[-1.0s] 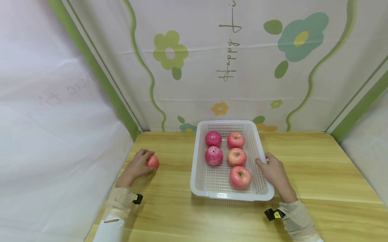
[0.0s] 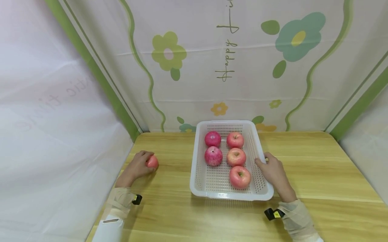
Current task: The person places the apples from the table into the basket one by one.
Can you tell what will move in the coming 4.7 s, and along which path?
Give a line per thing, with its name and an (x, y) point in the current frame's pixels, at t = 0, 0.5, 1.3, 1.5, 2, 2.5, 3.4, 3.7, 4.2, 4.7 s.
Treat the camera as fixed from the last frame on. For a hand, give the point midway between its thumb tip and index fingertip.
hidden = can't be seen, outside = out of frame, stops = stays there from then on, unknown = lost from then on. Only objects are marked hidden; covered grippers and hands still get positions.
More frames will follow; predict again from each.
red apple: (151, 162) (150, 160) (149, 157) (150, 156) (151, 154) (155, 151) (164, 147) (167, 147) (172, 148) (177, 148)
left hand: (153, 162) (152, 160) (151, 157) (152, 156) (153, 155) (157, 151) (166, 148) (170, 149) (175, 148) (180, 149)

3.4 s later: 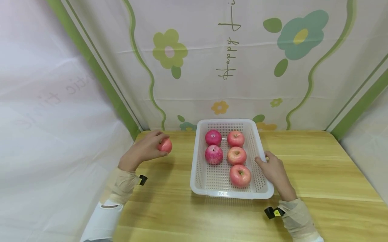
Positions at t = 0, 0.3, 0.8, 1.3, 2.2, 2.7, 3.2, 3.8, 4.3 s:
red apple: (164, 145) (168, 145) (172, 146) (178, 146) (190, 149) (200, 150) (209, 155) (218, 161) (221, 166)
left hand: (167, 146) (171, 147) (176, 147) (180, 148) (194, 151) (204, 154) (213, 158) (223, 166) (225, 170)

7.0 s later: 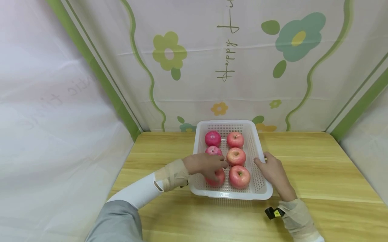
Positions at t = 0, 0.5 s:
left hand: (223, 176) (217, 169)

